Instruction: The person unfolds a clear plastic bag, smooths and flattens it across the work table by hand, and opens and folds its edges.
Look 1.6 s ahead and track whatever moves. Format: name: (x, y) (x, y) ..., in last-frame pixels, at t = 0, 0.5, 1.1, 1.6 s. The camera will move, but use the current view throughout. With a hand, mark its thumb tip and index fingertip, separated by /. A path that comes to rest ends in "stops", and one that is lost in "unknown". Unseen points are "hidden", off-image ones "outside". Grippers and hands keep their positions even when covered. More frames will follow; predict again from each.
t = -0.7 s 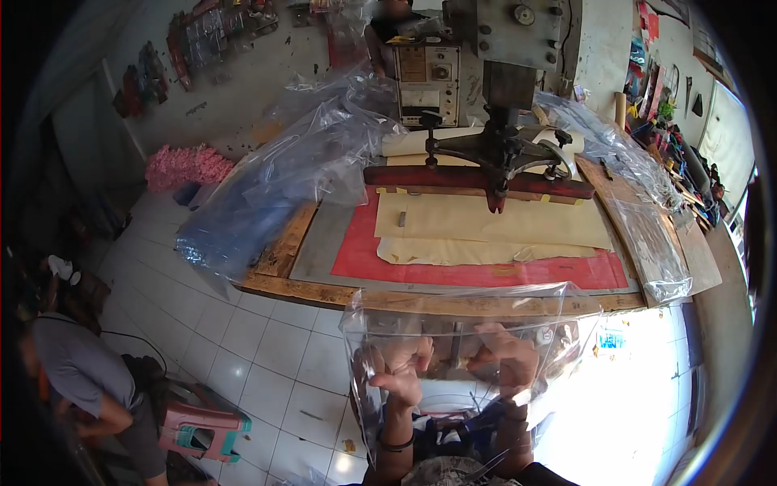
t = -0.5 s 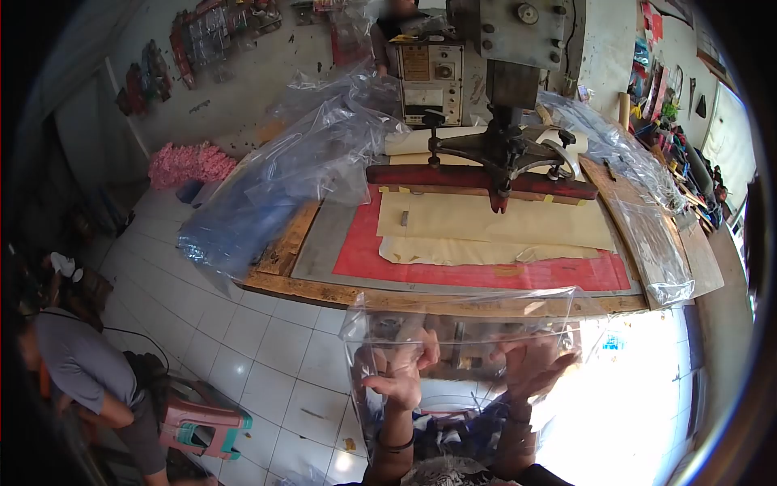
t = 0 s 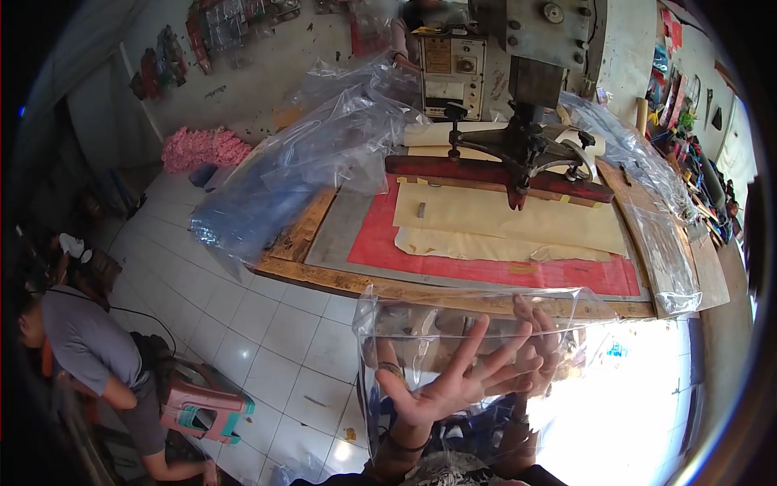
clear plastic bag: (471, 364) (471, 361) (481, 342) (481, 326)
left hand: (370, 371)/(485, 319) (361, 357)/(380, 299) (381, 334)/(411, 285) (455, 292)/(452, 270)
right hand: (528, 349)/(531, 304) (378, 349)/(397, 302) (531, 325)/(533, 302) (532, 304)/(534, 290)

